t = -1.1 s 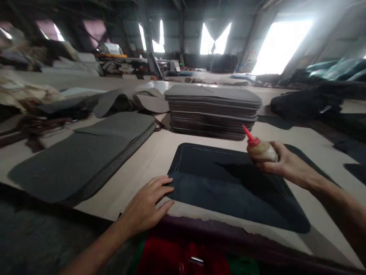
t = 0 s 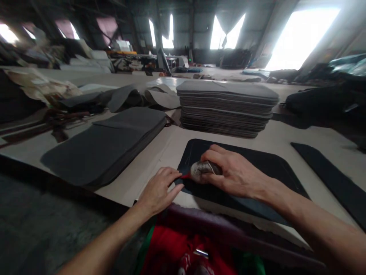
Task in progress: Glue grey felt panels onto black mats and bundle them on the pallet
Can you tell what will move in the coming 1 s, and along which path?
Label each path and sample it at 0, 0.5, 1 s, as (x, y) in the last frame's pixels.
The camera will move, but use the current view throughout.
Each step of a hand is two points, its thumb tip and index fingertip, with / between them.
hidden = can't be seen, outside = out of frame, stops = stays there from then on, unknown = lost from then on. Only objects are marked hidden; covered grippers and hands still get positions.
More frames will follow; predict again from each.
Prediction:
glue bottle with red nozzle: (203, 171) (215, 168) (223, 169)
right hand: (203, 173)/(204, 168) (219, 171)/(220, 164) (227, 173)/(224, 165)

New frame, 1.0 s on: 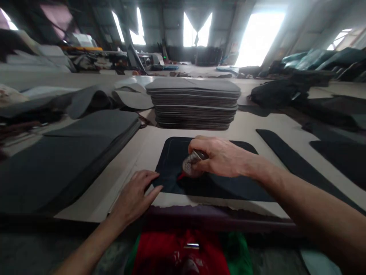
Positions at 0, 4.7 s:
left hand: (160, 186)/(160, 176) (63, 171)/(64, 173)

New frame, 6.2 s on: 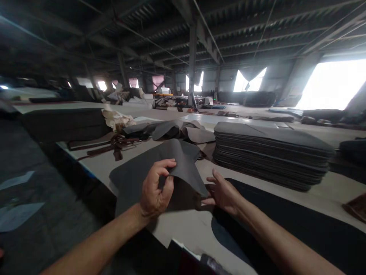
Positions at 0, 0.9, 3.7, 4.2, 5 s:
grey felt panel: (166, 174) (190, 193) (300, 247) (293, 241) (293, 241)
left hand: (169, 176)/(168, 178) (133, 209)/(132, 213) (215, 208)/(210, 206) (254, 217)/(248, 199) outside/(285, 238)
right hand: (211, 171)/(204, 178) (248, 172)/(249, 171) unknown

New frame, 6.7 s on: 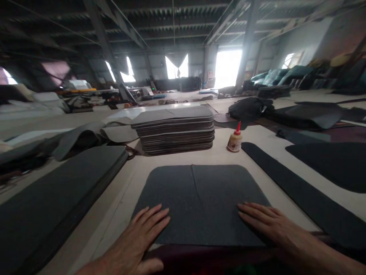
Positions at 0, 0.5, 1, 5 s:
grey felt panel: (199, 203) (197, 197) (164, 59) (175, 112)
black mat: hidden (197, 219) (169, 100) hidden
black mat: (332, 163) (332, 163) (332, 163) outside
left hand: (160, 266)/(171, 220) (133, 232)/(148, 213) (104, 79)/(108, 81) unknown

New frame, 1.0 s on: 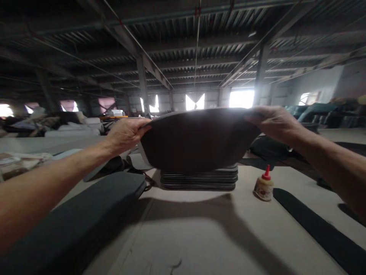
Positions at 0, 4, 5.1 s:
grey felt panel: (200, 112) (199, 149) (199, 149)
black mat: (355, 214) outside (211, 258)
right hand: (243, 116)/(242, 118) outside outside

